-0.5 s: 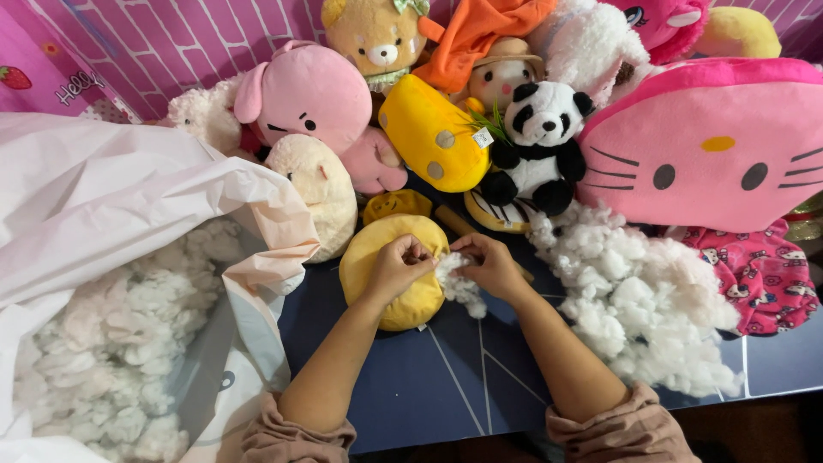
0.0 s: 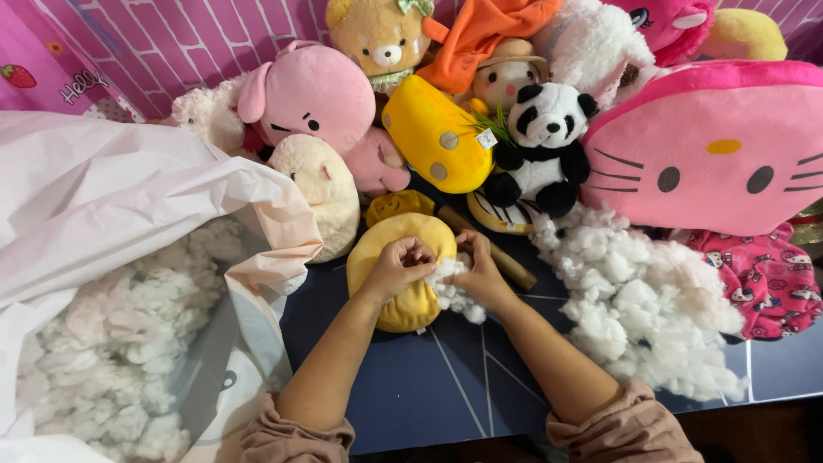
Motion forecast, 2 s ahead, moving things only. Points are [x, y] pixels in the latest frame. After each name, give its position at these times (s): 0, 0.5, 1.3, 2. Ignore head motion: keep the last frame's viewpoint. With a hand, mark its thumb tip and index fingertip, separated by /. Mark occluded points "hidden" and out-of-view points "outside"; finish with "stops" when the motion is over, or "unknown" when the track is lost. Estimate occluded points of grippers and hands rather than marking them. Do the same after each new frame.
right hand: [435, 281]/[457, 242] [431, 269]/[455, 226] [446, 275]/[449, 244] [439, 279]/[452, 220]

